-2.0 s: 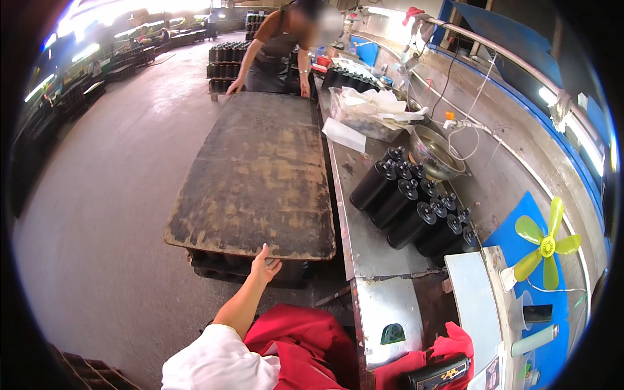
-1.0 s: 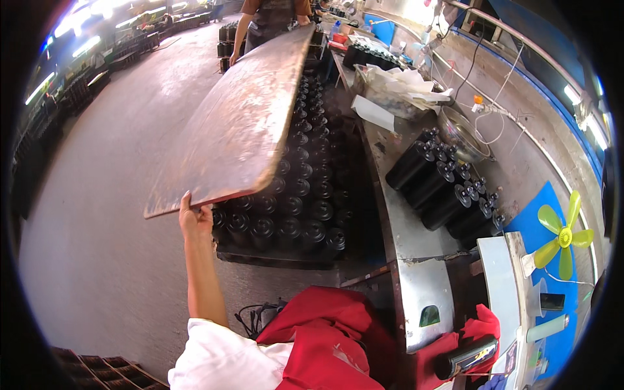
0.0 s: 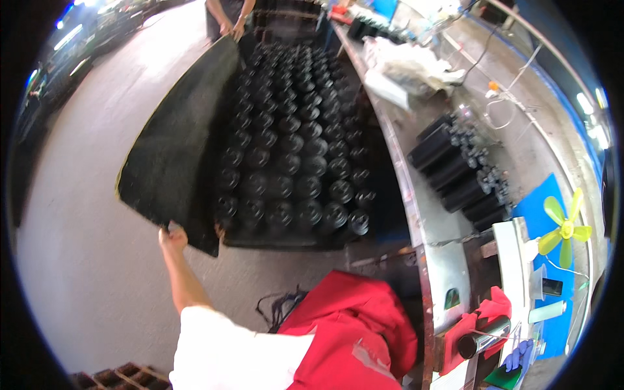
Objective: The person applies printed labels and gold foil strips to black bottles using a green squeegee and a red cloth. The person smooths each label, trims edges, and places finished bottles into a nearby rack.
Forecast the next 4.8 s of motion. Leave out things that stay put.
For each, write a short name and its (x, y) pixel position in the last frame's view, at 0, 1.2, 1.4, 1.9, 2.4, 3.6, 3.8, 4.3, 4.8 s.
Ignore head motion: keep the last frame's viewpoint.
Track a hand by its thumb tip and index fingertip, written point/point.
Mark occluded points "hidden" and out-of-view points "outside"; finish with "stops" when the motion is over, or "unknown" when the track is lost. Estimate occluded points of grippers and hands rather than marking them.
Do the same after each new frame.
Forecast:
large worn wooden board: (179, 151) (438, 146) (438, 146) hidden hidden hidden hidden hidden hidden
gold foil strip: (493, 334) (494, 342) (495, 352) (509, 360) (493, 351) (489, 347) (488, 348) (473, 348) (485, 338)
green squeegee: (503, 376) (499, 388) outside outside outside outside outside (467, 389) (476, 375)
left hand: (163, 223)/(167, 227) (295, 262)/(286, 275) (392, 301)/(382, 304) (515, 353)/(500, 361) (497, 322)/(497, 321) (497, 319)/(496, 314) (496, 321)/(495, 316) (474, 355)/(488, 349) (450, 359)/(479, 338)
right hand: (530, 348)/(525, 346) (518, 358)/(514, 356) (517, 368)/(508, 369) (514, 372)/(513, 369) (488, 380)/(485, 382) (483, 380)/(481, 381) (482, 380)/(479, 381) (479, 373)/(475, 376) (488, 358)/(484, 361)

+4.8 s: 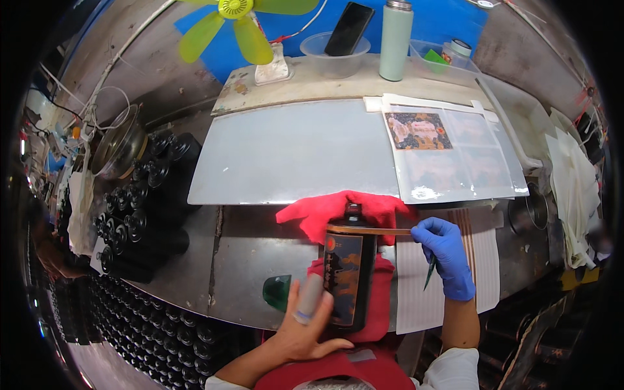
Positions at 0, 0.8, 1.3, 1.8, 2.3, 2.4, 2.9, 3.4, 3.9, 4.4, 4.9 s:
gold foil strip: (371, 231) (353, 231) (347, 232) (352, 235) (356, 233) (357, 234) (357, 232) (359, 234) (359, 232) (358, 233) (356, 227)
green squeegee: (430, 271) (400, 272) (392, 273) (419, 272) (394, 299) (393, 301) (391, 298) (391, 299) (391, 301) (390, 300) (414, 275)
left hand: (350, 345)/(341, 297) (356, 331)/(360, 299) (367, 337)/(362, 290) (372, 343)/(373, 290) (341, 234)/(313, 189) (346, 228)/(317, 185) (345, 221)/(320, 183) (346, 224)/(319, 181) (348, 222)/(321, 182) (349, 228)/(317, 181) (374, 277)/(325, 209)
right hand: (415, 231)/(416, 235) (379, 229)/(380, 234) (370, 230)/(375, 235) (407, 229)/(406, 235) (377, 258)/(376, 257) (375, 258)/(375, 258) (374, 256)/(375, 257) (374, 256)/(375, 258) (374, 257)/(375, 259) (375, 256)/(376, 258) (423, 264)/(420, 247)

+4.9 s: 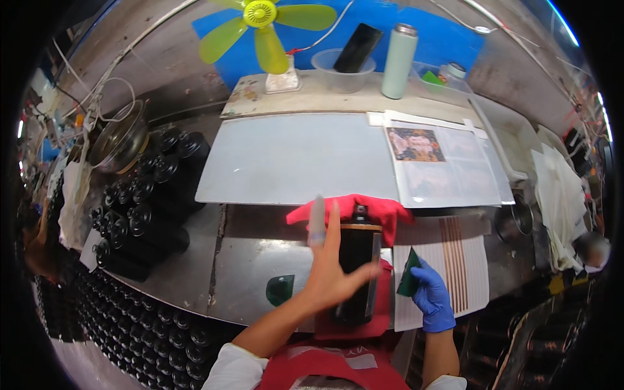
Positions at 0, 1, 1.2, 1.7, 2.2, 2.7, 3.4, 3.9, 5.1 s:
gold foil strip: (361, 227) (341, 223) (358, 224) (354, 223) (351, 223) (353, 223) (345, 217) (352, 216) (358, 218)
gold foil strip: hidden hidden hidden hidden hidden hidden (454, 269) (465, 285) (393, 317)
green squeegee: (409, 275) (366, 230) (391, 251) (388, 246) (384, 249) (392, 258) (447, 323) (458, 335) (460, 341)
left hand: (377, 273)/(333, 210) (362, 320)/(368, 293) (352, 325)/(334, 279) (357, 323)/(356, 288) (354, 323)/(345, 285) (351, 325)/(332, 277) (346, 318)/(323, 269) (350, 322)/(324, 270) (331, 322)/(330, 321)
right hand: (418, 265)/(414, 250) (376, 231)/(384, 212) (391, 240)/(396, 226) (386, 235)/(392, 222) (386, 234)/(391, 223) (399, 245)/(399, 235) (466, 304)/(459, 308) (480, 311)/(474, 312) (464, 306)/(463, 309)

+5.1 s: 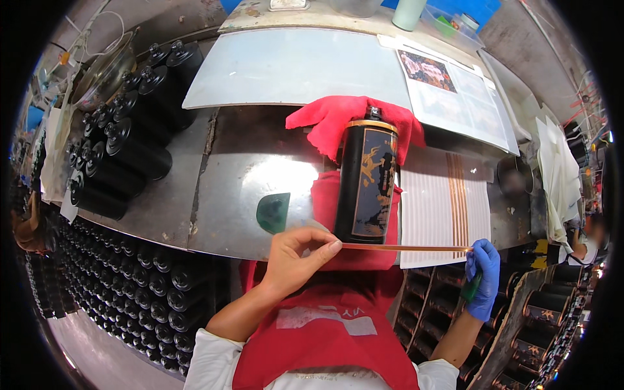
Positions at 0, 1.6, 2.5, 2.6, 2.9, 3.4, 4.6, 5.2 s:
gold foil strip: (405, 248) (400, 245) (382, 248) (379, 248) (371, 249) (351, 249) stops
green squeegee: (471, 287) (463, 276) (438, 272) (435, 271) (424, 276) (403, 281) (395, 278) (394, 276)
left hand: (337, 246)/(336, 245) (338, 237)/(330, 230) (354, 246)/(359, 192) (350, 249)/(347, 190) (367, 260)/(359, 190) (340, 254)/(329, 192) (358, 261)/(337, 184) (370, 243)/(341, 176)
right hand: (476, 245)/(474, 249) (466, 237)/(465, 240) (436, 238)/(435, 240) (431, 239)/(431, 241) (419, 240)/(418, 243) (389, 245)/(388, 245) (385, 238)/(386, 235) (392, 230)/(388, 234)

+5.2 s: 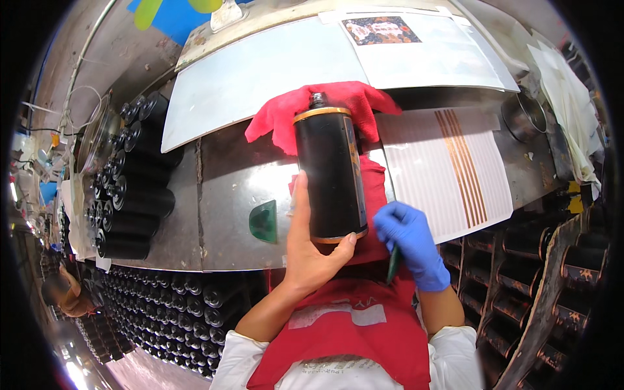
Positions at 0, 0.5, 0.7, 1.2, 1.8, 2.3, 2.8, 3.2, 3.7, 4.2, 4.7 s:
black bottle with printed label: (331, 174) (329, 173) (331, 174) (327, 174) (328, 173) (325, 175) (328, 173) (328, 172) (331, 172) (330, 175) (340, 189)
gold foil strip: (322, 111) (322, 110) (324, 111) (321, 110) (320, 112) (319, 114) (323, 112) (323, 111) (325, 113) (322, 120) (338, 140)
gold foil strip: (336, 239) (333, 238) (339, 236) (334, 236) (335, 239) (333, 241) (335, 237) (335, 235) (340, 235) (337, 238) (336, 257)
green squeegee: (393, 263) (372, 255) (401, 253) (381, 249) (383, 247) (387, 248) (389, 247) (385, 245) (386, 244) (396, 138) (389, 106)
left hand: (351, 236)/(301, 175) (344, 237)/(300, 173) (346, 243)/(300, 174) (331, 238)/(297, 182) (334, 240)/(294, 182) (330, 239)/(297, 186) (340, 241)/(299, 184) (329, 237)/(294, 185) (341, 246)/(301, 185) (339, 240)/(298, 186) (336, 237)/(295, 185)
right hand: (380, 215)/(378, 220) (368, 251)/(376, 226) (401, 245)/(415, 222) (378, 242)/(387, 221) (383, 237)/(392, 219) (386, 238)/(396, 217) (382, 238)/(392, 216) (380, 240)/(390, 218) (386, 235)/(395, 217) (368, 95)/(365, 100) (330, 102)/(340, 107)

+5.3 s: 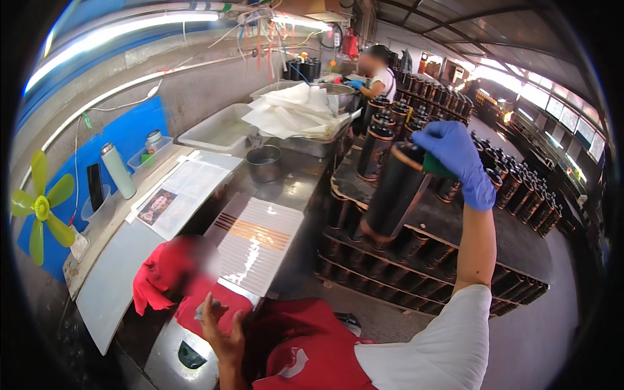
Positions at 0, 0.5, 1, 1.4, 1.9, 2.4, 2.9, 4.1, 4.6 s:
green squeegee: (439, 167) (361, 210) (282, 249) (235, 269) (240, 290) (197, 221) (232, 235) (235, 260) (211, 271)
plain black bottle: hidden hidden outside outside (188, 297) (191, 294) (191, 297) (172, 283) (172, 283)
printed decal label: (156, 206) (156, 206) (156, 206) (156, 206) (156, 206) (156, 206) (181, 214) (204, 293) (192, 298)
left hand: (239, 314)/(211, 295) (256, 315)/(248, 303) (109, 383)/(93, 387) (113, 388)/outside (153, 272)/(153, 264) (194, 299)/(177, 299) (197, 303)/(175, 300) (188, 303)/(182, 293) (167, 296)/(166, 296)
right hand: (418, 137)/(422, 143) (461, 144)/(461, 140) (303, 168)/(308, 164) (211, 269)/(213, 262) (220, 304)/(202, 284) (177, 208)/(172, 198) (214, 219)/(213, 205) (209, 273)/(193, 266) (185, 269)/(187, 269)

